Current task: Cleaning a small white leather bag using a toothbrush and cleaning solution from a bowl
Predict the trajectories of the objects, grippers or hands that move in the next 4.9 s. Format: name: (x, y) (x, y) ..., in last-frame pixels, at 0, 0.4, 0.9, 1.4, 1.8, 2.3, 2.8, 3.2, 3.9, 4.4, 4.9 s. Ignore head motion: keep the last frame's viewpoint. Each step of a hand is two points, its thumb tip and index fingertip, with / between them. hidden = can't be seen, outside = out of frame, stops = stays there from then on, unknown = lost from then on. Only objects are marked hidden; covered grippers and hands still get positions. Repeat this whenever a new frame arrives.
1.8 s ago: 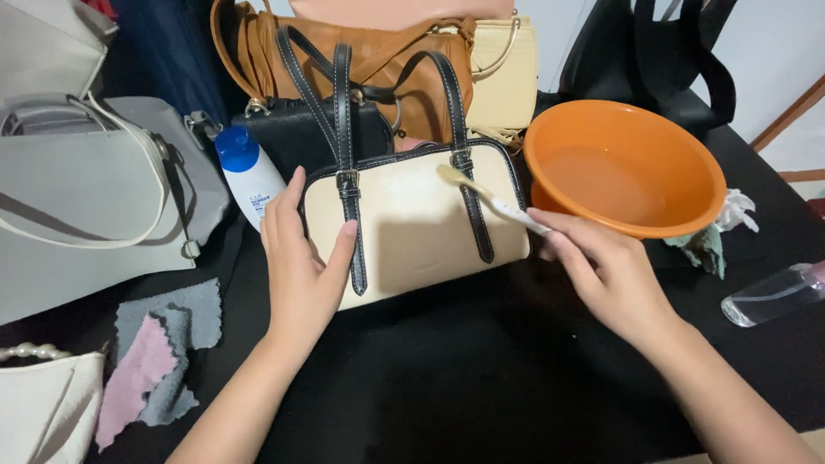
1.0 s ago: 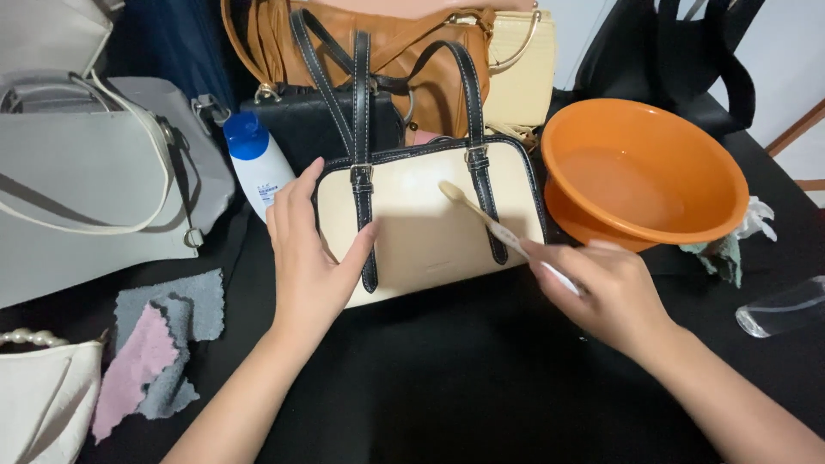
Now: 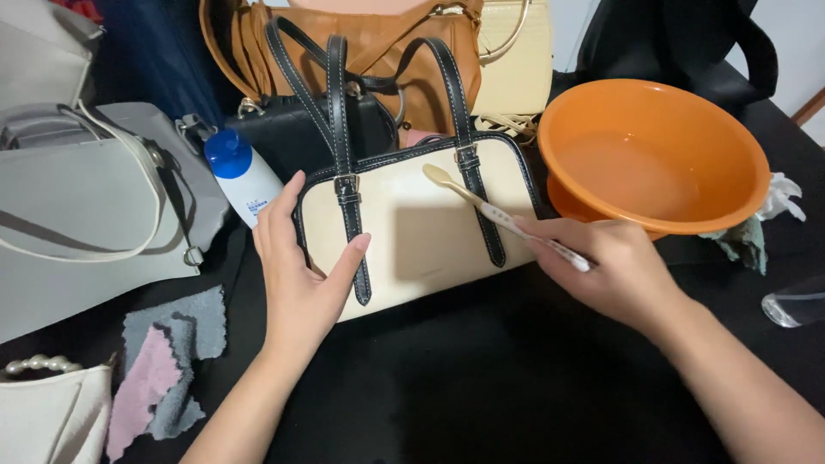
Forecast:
white and beige toothbrush: (504, 219) (502, 219) (509, 229) (510, 238) (525, 214) (518, 224) (519, 224) (520, 227) (568, 159) (521, 181) (525, 216)
right hand: (537, 248)/(523, 227) (537, 247)/(524, 223) (548, 255)/(532, 229) (551, 258)/(539, 240) (559, 240)/(546, 219) (557, 247)/(542, 225) (557, 247)/(540, 223) (563, 248)/(544, 225) (602, 181)/(601, 170) (526, 196)/(532, 189) (528, 217)/(548, 224)

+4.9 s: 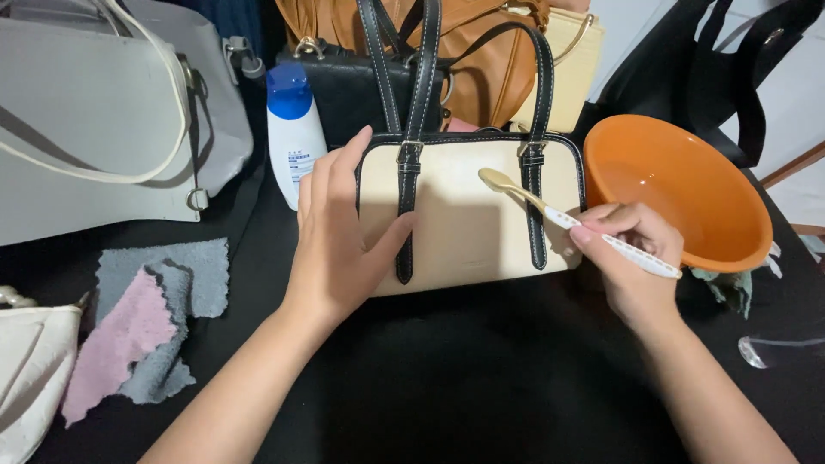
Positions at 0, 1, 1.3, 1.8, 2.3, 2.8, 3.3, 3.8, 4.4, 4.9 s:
white and beige toothbrush: (572, 224) (571, 227) (584, 216) (569, 223) (559, 235) (556, 237) (553, 242) (561, 240) (578, 230) (570, 242)
right hand: (576, 226)/(594, 237) (569, 235)/(585, 245) (578, 229)/(591, 236) (572, 228)/(585, 240) (566, 239)/(583, 251) (564, 241)/(576, 250) (560, 247)/(572, 255) (563, 242)/(580, 257) (576, 240)/(591, 251) (574, 248)/(592, 261)

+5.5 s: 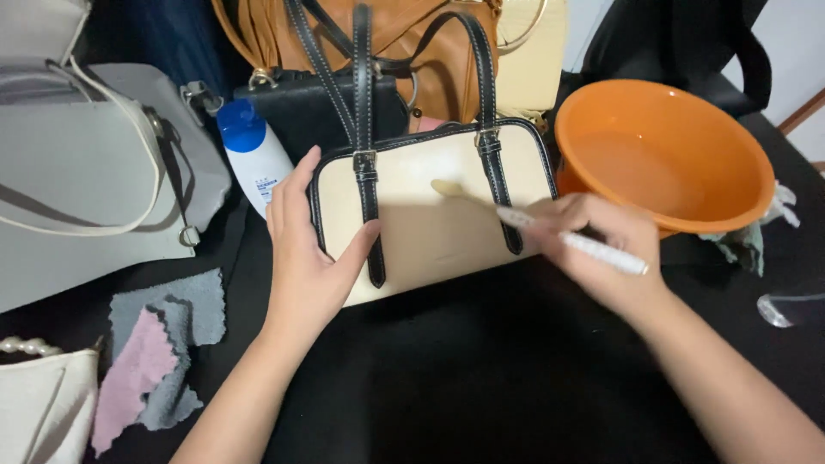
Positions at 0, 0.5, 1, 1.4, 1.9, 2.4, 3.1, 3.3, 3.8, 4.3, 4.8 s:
white and beige toothbrush: (534, 226) (539, 240) (523, 251) (534, 224) (530, 229) (533, 228) (533, 232) (543, 225) (543, 229) (566, 215) (549, 218)
right hand: (531, 230)/(547, 241) (534, 241)/(544, 243) (516, 253)/(530, 256) (525, 232)/(537, 240) (528, 235)/(540, 236) (529, 234)/(540, 236) (535, 234)/(548, 241) (542, 229)/(562, 240) (537, 230)/(550, 234) (557, 216)/(579, 234) (537, 223)/(561, 241)

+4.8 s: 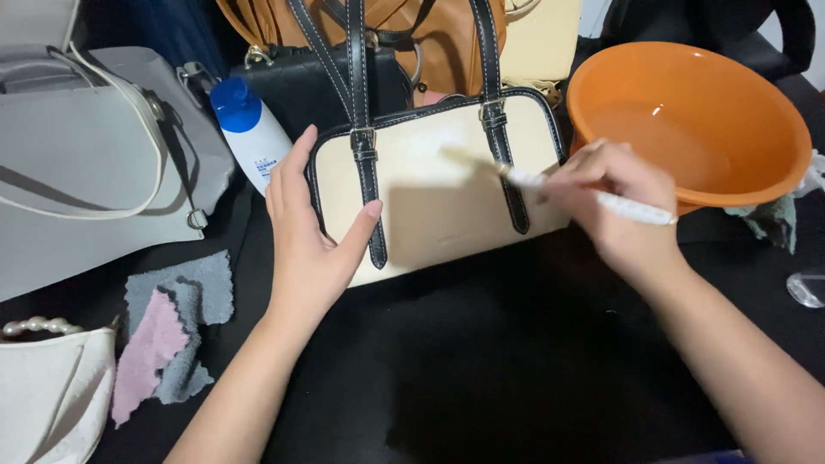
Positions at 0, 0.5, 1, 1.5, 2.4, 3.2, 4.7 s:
white and beige toothbrush: (552, 186) (555, 182) (549, 185) (562, 195) (546, 200) (545, 173) (508, 193)
left hand: (374, 202)/(313, 133) (374, 203)/(313, 134) (374, 202)/(313, 133) (375, 202)/(313, 129) (460, 278)/(470, 209) (444, 287)/(468, 212) (477, 315)/(478, 219)
right hand: (539, 192)/(564, 209) (545, 188)/(565, 208) (542, 189)/(561, 206) (556, 193)/(581, 214) (579, 224)/(569, 203) (573, 193)/(549, 168) (529, 231)/(526, 221)

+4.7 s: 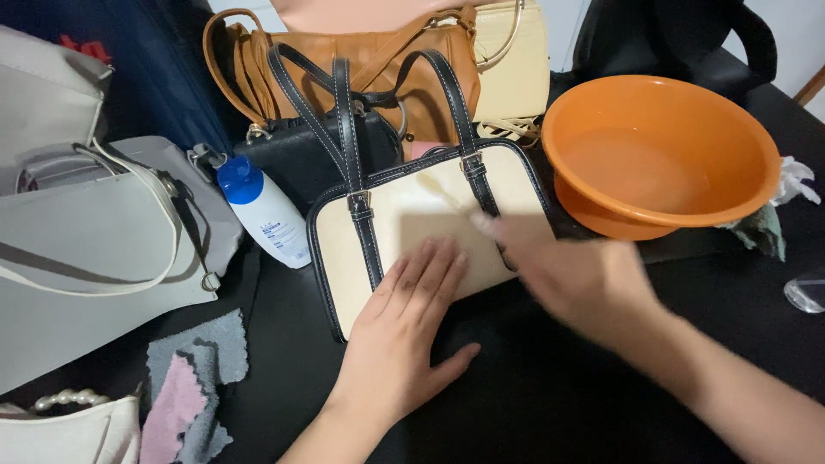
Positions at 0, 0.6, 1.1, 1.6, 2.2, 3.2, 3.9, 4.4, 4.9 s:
white and beige toothbrush: (492, 228) (478, 245) (479, 242) (468, 250) (473, 246) (496, 222) (484, 238) (471, 249) (472, 251)
right hand: (516, 262)/(513, 252) (517, 267)/(492, 246) (517, 265)/(506, 256) (519, 274)/(484, 234) (509, 275)/(475, 239) (527, 252)/(495, 220) (521, 263)/(489, 227) (515, 269)/(481, 237) (518, 269)/(490, 243)

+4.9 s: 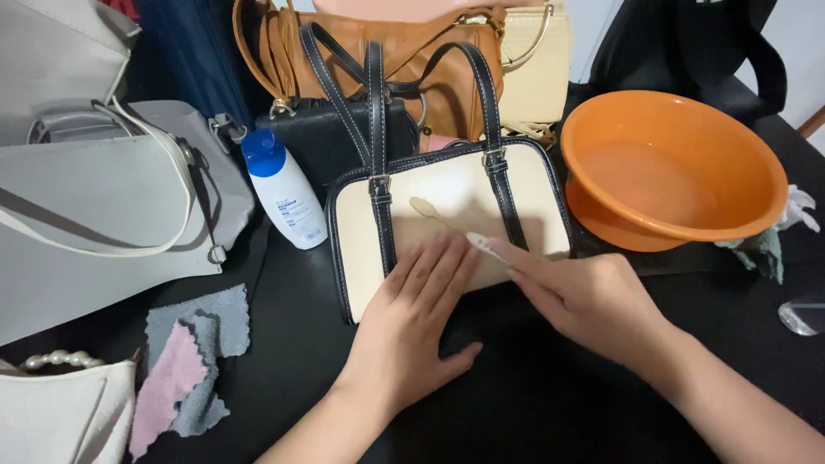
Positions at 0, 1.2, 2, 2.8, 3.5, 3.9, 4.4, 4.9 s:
white and beige toothbrush: (486, 246) (506, 231) (458, 251) (444, 228) (437, 242) (466, 215) (475, 214) (494, 207)
left hand: (476, 345)/(478, 249) (474, 345)/(470, 254) (468, 347)/(471, 254) (469, 347)/(464, 257) (466, 345)/(465, 260) (469, 348)/(468, 257) stops
right hand: (529, 268)/(504, 240) (535, 265)/(518, 235) (504, 279)/(486, 249) (468, 257)/(463, 240) (464, 273)/(463, 258) (493, 248)/(485, 215) (481, 258)/(481, 237) (491, 266)/(509, 257)

